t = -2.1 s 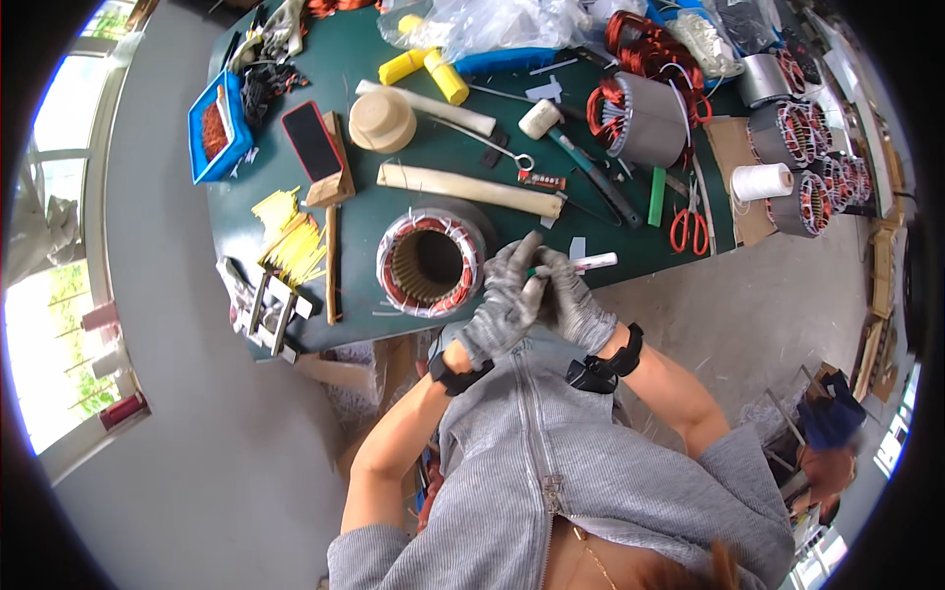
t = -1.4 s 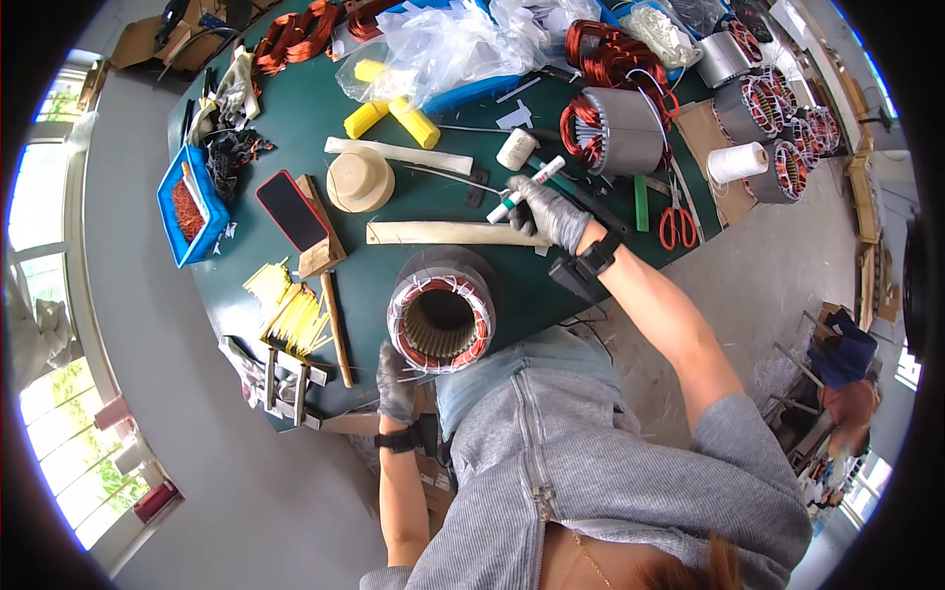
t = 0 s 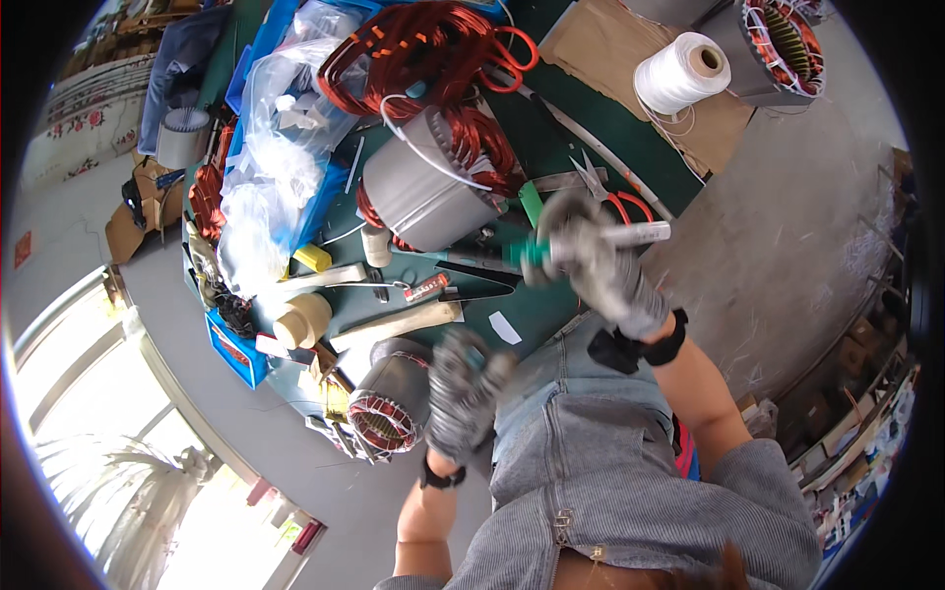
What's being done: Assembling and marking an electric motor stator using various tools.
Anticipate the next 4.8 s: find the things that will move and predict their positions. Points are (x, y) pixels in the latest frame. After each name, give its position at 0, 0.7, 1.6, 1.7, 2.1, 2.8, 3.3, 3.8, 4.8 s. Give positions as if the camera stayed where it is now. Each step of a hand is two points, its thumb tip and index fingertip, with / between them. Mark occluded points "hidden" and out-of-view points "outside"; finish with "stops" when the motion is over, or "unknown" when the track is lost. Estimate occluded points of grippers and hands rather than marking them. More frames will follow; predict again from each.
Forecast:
white marker with green tip: (588, 243) (529, 181) (528, 211) (529, 207) (588, 223) (548, 125) (484, 93) (478, 101) (555, 111)
green marker cap: hidden (386, 206) (384, 212) (383, 211) (375, 214) (376, 243) (399, 256) (401, 251) (397, 230)
left hand: (494, 356)/(482, 353) (399, 196)/(384, 186) (398, 199)/(386, 191) (398, 199)/(386, 192) (389, 198)/(379, 198) (389, 229)/(371, 222) (404, 259)/(381, 244) (410, 239)/(387, 222) (414, 214)/(393, 201)
right hand: (551, 251)/(539, 258) (495, 164)/(494, 166) (492, 184)/(490, 182) (493, 184)/(490, 183) (583, 179)/(560, 192) (545, 94)/(527, 92) (453, 80)/(440, 84) (447, 89)/(453, 102) (545, 47)/(499, 84)

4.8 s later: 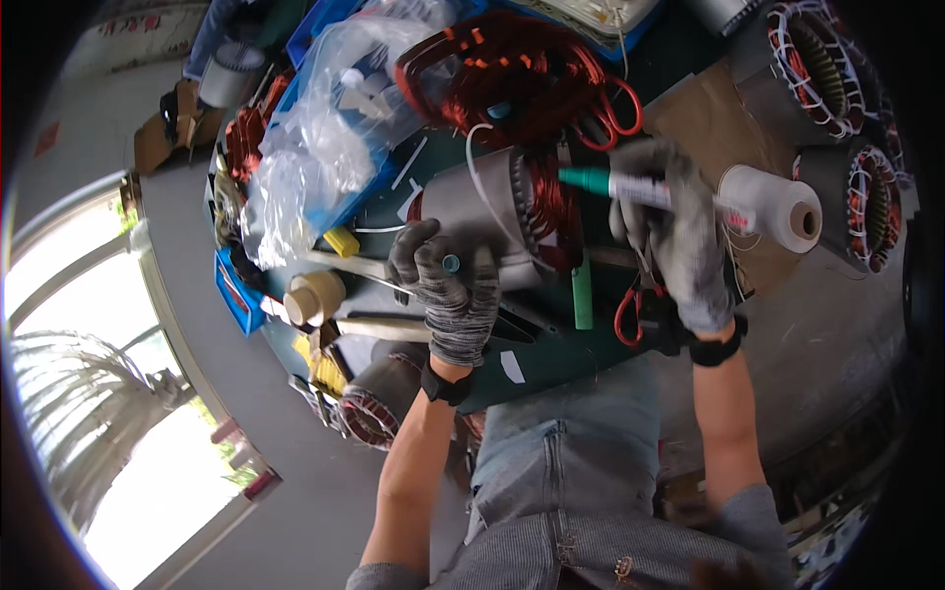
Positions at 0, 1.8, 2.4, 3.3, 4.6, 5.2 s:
white marker with green tip: (647, 192) (390, 212) stops
stator with laced copper windings: (381, 403) (414, 380) (466, 461) (800, 424) (794, 407) (734, 506)
right hand: (682, 156)/(615, 166) (434, 348)/(430, 338) (508, 430)/(507, 412) unknown

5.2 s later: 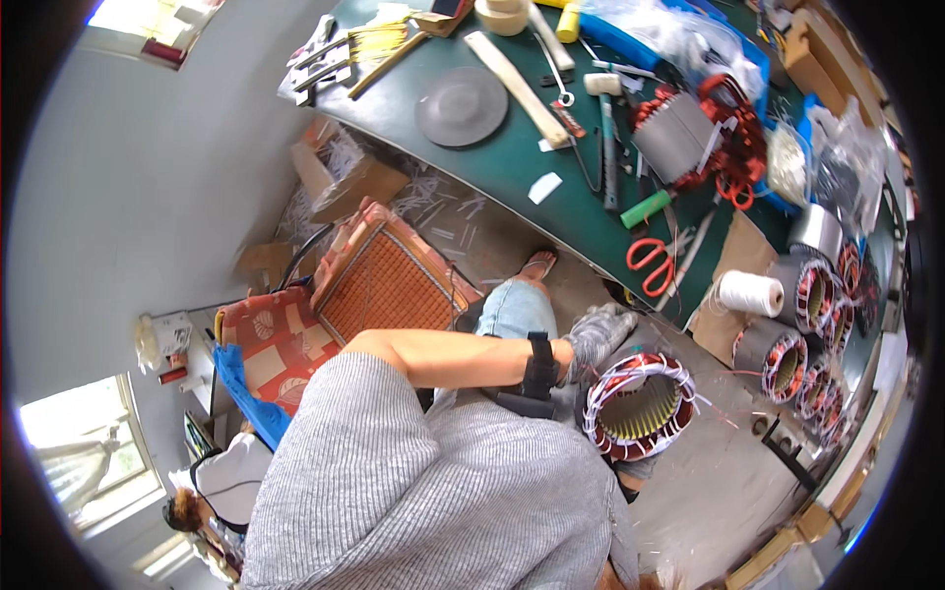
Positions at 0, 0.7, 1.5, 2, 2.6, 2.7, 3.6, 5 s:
stator with laced copper windings: (636, 400) (468, 158) (422, 91) (421, 87) (424, 75) (425, 73) (586, 319) (786, 516)
chair with orange cushions: (354, 302) (354, 302) (344, 346) (361, 323) stops
left hand: (623, 355)/(629, 323) (471, 176)/(478, 172) (380, 221)/(385, 224) (368, 357)/(366, 345) (358, 169)/(368, 167) (383, 125)/(402, 128) (562, 225)/(572, 256) (776, 475)/(771, 475)

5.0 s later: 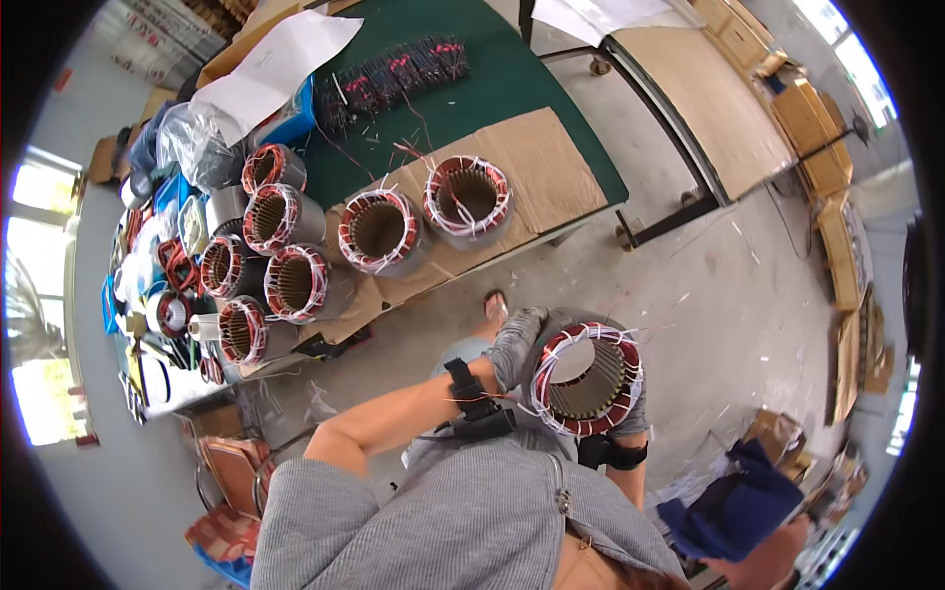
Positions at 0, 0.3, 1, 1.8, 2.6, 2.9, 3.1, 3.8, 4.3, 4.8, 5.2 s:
stator with laced copper windings: (585, 372) (614, 265) (558, 161) (546, 169) (546, 169) (546, 169) (546, 169) hidden hidden hidden hidden
round gray turntable disc: (162, 383) (162, 383) (162, 383) (162, 383) (162, 383) (162, 383) (162, 383) (162, 383) (182, 376) (135, 380) (119, 355)
left hand: (547, 323)/(554, 326) (568, 253)/(566, 254) (522, 211)/(540, 198) (531, 262)/(541, 262) (388, 535)/(392, 522) (272, 492)/(275, 480) (201, 455)/(203, 442) (62, 370)/(64, 356) (183, 388)/(179, 378) (133, 392)/(139, 393) (122, 362)/(126, 360)
right hand: (635, 361)/(614, 347) (648, 277)/(631, 269) (564, 166)/(552, 168) (596, 218)/(601, 230) (400, 433)/(412, 428) (330, 451)/(333, 446) (268, 450)/(270, 444) (188, 396)/(191, 394) (190, 368)/(203, 361) (141, 384)/(146, 383) (183, 381)/(184, 375)

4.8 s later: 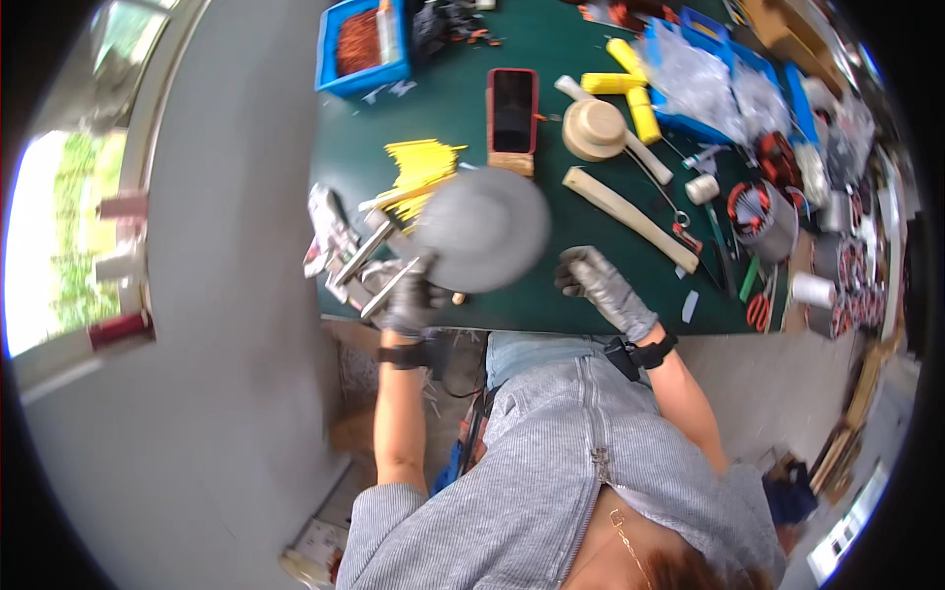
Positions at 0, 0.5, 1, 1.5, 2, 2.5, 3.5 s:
round gray turntable disc: (481, 230) (331, 140) (348, 140) stops
long flat cream stick: (631, 218) (631, 218) (611, 219) (532, 80) stops
phone in red case: (511, 111) (511, 111) (506, 100) (485, 88) stops
wooden phone stand: (511, 162) (511, 162) (516, 158) (483, 143) stops
metal cradle with two rods: (369, 268) (369, 268) (369, 268) (390, 257) (378, 259) (547, 243) (575, 225)
white insulation paper piece: (690, 305) (690, 305) (690, 305) (690, 305) (695, 299) (678, 254) (792, 177)
left hand: (431, 250)/(437, 254) (328, 158)/(334, 157) (506, 178)/(512, 151) (405, 280)/(387, 267) (366, 266)/(359, 272) (522, 278)/(526, 262) (555, 282)/(542, 258)
right hand: (578, 266)/(568, 261) (635, 283)/(642, 274) (644, 279)/(658, 253) (557, 227)/(565, 206) (684, 306)/(696, 295) (669, 285)/(660, 261) (779, 175)/(785, 160)

